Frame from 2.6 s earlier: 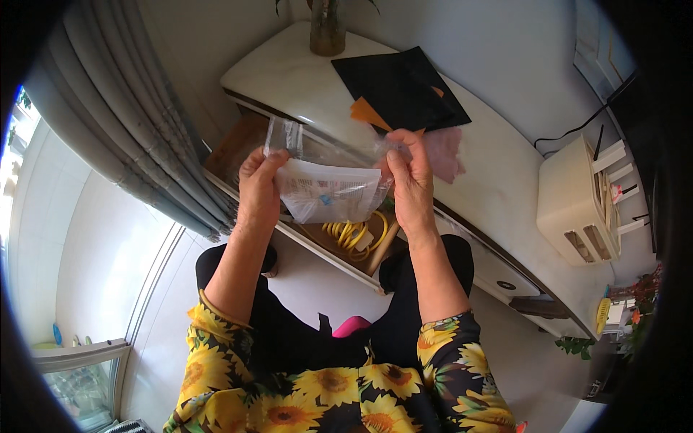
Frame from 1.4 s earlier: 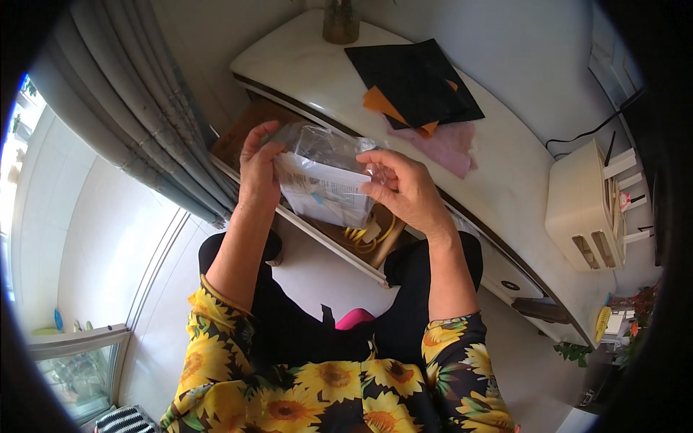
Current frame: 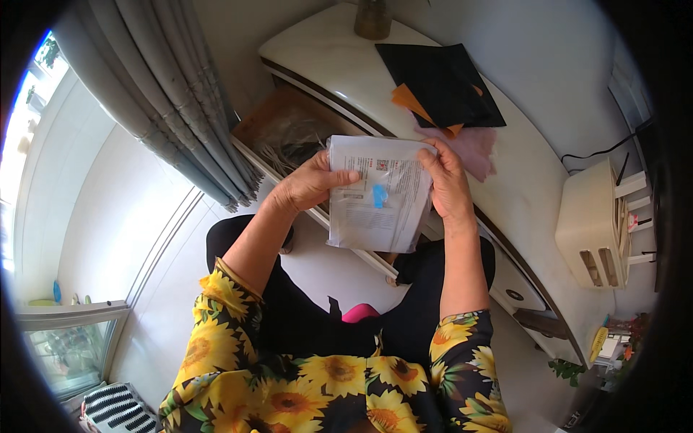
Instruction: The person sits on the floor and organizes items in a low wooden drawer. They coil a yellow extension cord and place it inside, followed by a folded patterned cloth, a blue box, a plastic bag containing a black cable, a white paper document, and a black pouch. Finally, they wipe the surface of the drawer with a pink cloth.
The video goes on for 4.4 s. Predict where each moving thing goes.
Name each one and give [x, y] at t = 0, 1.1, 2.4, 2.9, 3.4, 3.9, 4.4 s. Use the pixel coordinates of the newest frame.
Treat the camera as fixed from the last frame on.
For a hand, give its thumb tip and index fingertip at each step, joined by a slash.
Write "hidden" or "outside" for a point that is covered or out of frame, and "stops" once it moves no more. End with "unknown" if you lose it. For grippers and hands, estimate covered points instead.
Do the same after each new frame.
clear plastic bag with white papers: [375, 193] [369, 194] [312, 147] [327, 151] [318, 145] [319, 147] [318, 163]
left hand: [360, 175]/[371, 161] [336, 153]/[346, 152] [275, 130]/[276, 125] [294, 139]/[296, 134] [288, 136]/[285, 132] [294, 153]/[289, 144] [363, 123]/[364, 120]
right hand: [421, 152]/[415, 141] [406, 145]/[384, 142] [383, 159]/[373, 150] [333, 183]/[330, 172] [321, 199]/[317, 183] [327, 193]/[324, 177] [480, 124]/[485, 112]

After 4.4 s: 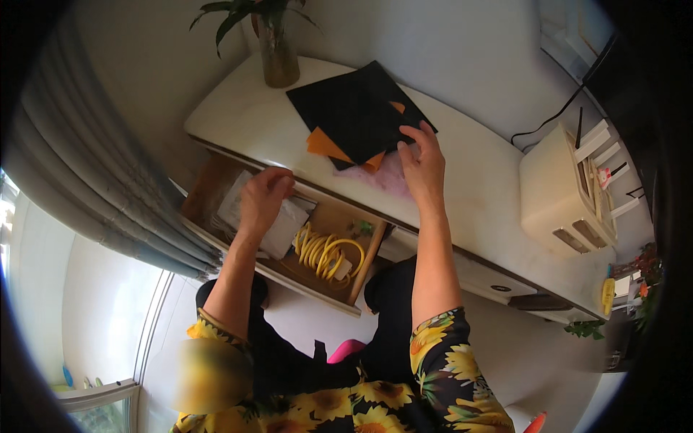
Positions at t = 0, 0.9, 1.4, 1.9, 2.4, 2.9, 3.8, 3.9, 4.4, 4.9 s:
smaller black rubbery sheet: [363, 124] [352, 134] [315, 185] [300, 188] [307, 213] [317, 209] [306, 207] [306, 207] [318, 208] [297, 216]
left hand: [284, 181]/[286, 176] [298, 170]/[305, 163] [292, 192]/[289, 165] [256, 203]/[252, 169] [244, 226]/[252, 172] [252, 215]/[257, 178] [246, 218]/[248, 180] [246, 217]/[249, 180] [257, 219]/[262, 190] [229, 199]/[253, 195]
right hand: [401, 144]/[403, 129] [385, 138]/[387, 126] [348, 167]/[355, 154] [354, 162]/[356, 153] [351, 162]/[347, 156] [361, 161]/[353, 159] [335, 181]/[332, 167] [334, 182]/[332, 167] [336, 185]/[336, 166] [331, 203]/[327, 199]

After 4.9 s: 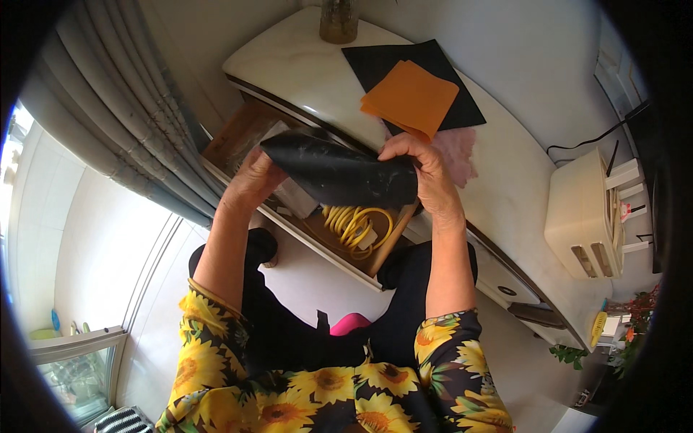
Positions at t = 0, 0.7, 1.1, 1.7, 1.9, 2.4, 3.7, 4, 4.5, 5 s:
smaller black rubbery sheet: [341, 173] [330, 183] [326, 177] [337, 170] [342, 154] [392, 180] [458, 193] [472, 188] [453, 190] [465, 187]
pink cloth: [454, 153] [454, 153] [454, 153] [454, 153] [454, 153] [466, 155] [496, 177] [528, 199] [493, 185] [486, 174]
left hand: [271, 143]/[294, 144] [278, 164]/[287, 141] [268, 174]/[284, 151] [299, 147]/[306, 131] [309, 140]/[318, 122] [364, 160]/[378, 139] [453, 167]/[451, 158] [455, 160]/[447, 160] [441, 157]/[430, 154] [439, 148]/[433, 156]
right hand: [385, 165]/[383, 161] [387, 176]/[375, 173] [385, 171]/[377, 152] [407, 168]/[405, 153] [429, 158]/[429, 137] [476, 161]/[476, 146] [477, 193]/[473, 182] [517, 199]/[514, 193] [476, 201]/[473, 191] [464, 185]/[464, 172]

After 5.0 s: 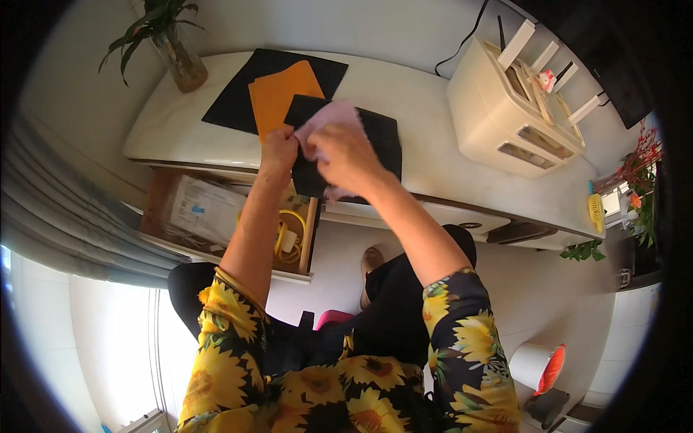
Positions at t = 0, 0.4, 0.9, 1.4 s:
pink cloth: [334, 132] [401, 149] [337, 133] [402, 139]
left hand: [301, 131]/[299, 141] [297, 129]/[296, 129] stops
right hand: [331, 152]/[322, 141] [404, 146]/[398, 140] [330, 154]/[320, 150] [401, 135]/[389, 129]

